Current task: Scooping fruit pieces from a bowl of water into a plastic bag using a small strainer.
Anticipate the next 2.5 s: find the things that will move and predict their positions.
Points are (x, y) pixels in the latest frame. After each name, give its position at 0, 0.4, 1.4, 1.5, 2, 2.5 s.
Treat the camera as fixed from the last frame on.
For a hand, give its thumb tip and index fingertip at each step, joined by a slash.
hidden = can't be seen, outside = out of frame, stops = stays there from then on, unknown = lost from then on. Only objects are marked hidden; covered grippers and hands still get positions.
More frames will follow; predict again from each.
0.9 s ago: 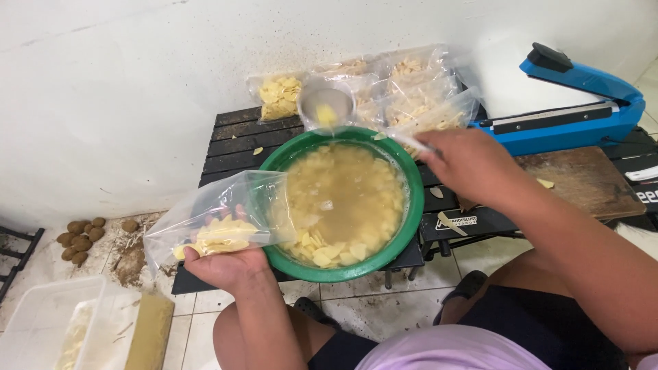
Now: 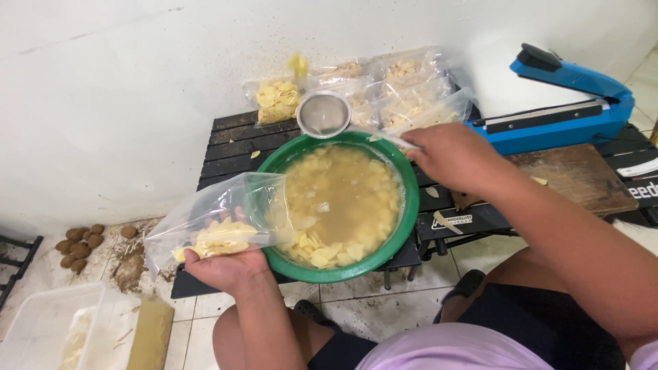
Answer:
small metal strainer: (326, 115) (317, 109) (339, 98) (352, 103) (327, 94) (317, 75)
small clump of yellow fruit slices: (298, 65) (315, 113) (323, 44) (345, 109) (289, 1) (309, 69)
right hand: (410, 154)/(404, 140) (405, 162)/(400, 148) (415, 142)/(412, 129) (418, 144)/(416, 132) (411, 143)/(403, 127) (416, 147)/(405, 126)

